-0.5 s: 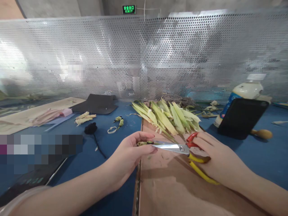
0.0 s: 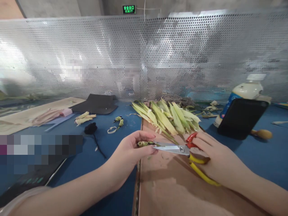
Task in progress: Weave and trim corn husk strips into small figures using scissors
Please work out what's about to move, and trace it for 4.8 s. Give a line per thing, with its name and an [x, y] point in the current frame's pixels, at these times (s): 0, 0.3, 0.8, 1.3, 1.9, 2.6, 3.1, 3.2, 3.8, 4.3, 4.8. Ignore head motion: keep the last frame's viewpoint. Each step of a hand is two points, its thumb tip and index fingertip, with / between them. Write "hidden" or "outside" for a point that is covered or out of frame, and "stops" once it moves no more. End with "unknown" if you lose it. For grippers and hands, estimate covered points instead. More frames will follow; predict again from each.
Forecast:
scissors with red and yellow handles: [182, 149] [181, 150] [181, 149] [181, 151] [180, 150] [181, 152] [182, 154] [181, 154] [184, 153] [188, 157] [188, 161]
small woven corn husk figure: [144, 143] [144, 144] [145, 144] [145, 145] [145, 144] [145, 146] [147, 149] [147, 148] [147, 144] [151, 146] [156, 151]
left hand: [157, 148]/[154, 138] [157, 148]/[154, 139] [157, 149]/[155, 139] [157, 150]/[155, 140] [159, 148]/[155, 139] [158, 151]/[154, 141] [161, 155]/[155, 144] [160, 154]/[155, 143] [158, 146]/[153, 134] [161, 150]/[157, 136] [166, 155]/[165, 148]
right hand: [192, 153]/[188, 148] [191, 153]/[188, 148] [191, 152]/[188, 148] [191, 155]/[188, 150] [191, 154]/[186, 151] [193, 155]/[187, 148] [193, 156]/[189, 152] [192, 156]/[189, 153] [196, 156]/[187, 146] [199, 161]/[191, 153] [198, 164]/[193, 157]

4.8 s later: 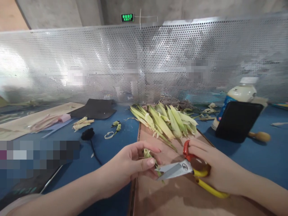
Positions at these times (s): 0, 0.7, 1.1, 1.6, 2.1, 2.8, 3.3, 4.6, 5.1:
scissors with red and yellow handles: [185, 167] [184, 171] [184, 173] [182, 176] [182, 179] [182, 178] [182, 179] [181, 179] [191, 166]
small woven corn husk figure: [150, 158] [149, 164] [148, 165] [146, 166] [145, 167] [146, 168] [145, 168] [145, 165] [145, 161]
left hand: [159, 161]/[159, 154] [161, 181]/[161, 174] [161, 178]/[161, 178] [163, 178]/[161, 178] [164, 182]/[162, 182] [165, 180]/[161, 180] [166, 180]/[161, 180] [164, 176]/[160, 177] [159, 159]/[158, 156]
right hand: [195, 170]/[189, 163] [197, 173]/[194, 168] [195, 174]/[193, 167] [192, 174]/[194, 170] [193, 176]/[193, 172] [195, 172]/[192, 171] [195, 172]/[193, 171] [196, 179]/[191, 172] [198, 164]/[193, 159]

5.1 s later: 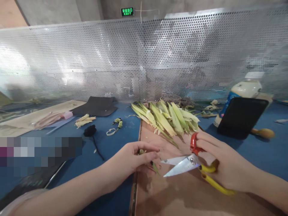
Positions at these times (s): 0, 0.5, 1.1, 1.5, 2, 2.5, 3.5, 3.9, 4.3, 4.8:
scissors with red and yellow handles: [193, 161] [187, 148] [186, 143] [185, 142] stops
small woven corn husk figure: [146, 157] [149, 150] [147, 144] [141, 137] [139, 134] [140, 135] stops
left hand: [160, 155]/[159, 152] [151, 155]/[155, 144] [153, 146]/[151, 140] [145, 137]/[142, 133] [143, 135]/[139, 132] [144, 136]/[140, 133] [144, 136]/[140, 133] stops
right hand: [200, 159]/[194, 155] [194, 151]/[191, 149] [194, 149]/[194, 149] [192, 149]/[194, 151] [192, 146]/[193, 147] [192, 147]/[194, 150] stops

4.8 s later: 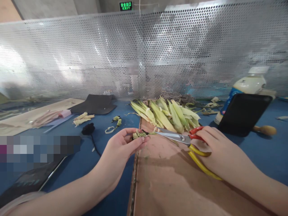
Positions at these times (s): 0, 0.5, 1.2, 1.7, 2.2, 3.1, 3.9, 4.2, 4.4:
scissors with red and yellow handles: [183, 139] [183, 138] [180, 144] [181, 143] [180, 143] [180, 145] [183, 147] stops
left hand: [145, 135]/[141, 132] [146, 138]/[141, 133] [143, 135]/[139, 132] [144, 135]/[140, 132] [144, 135]/[140, 132] [146, 139]/[144, 135] [148, 141]/[145, 137] stops
right hand: [192, 144]/[196, 148] [192, 145]/[196, 148] [191, 148]/[191, 150] [191, 148]/[192, 151] [191, 147]/[192, 150] [192, 149]/[189, 149] [194, 151]/[188, 148] [194, 151]/[188, 148] [194, 151]/[189, 150]

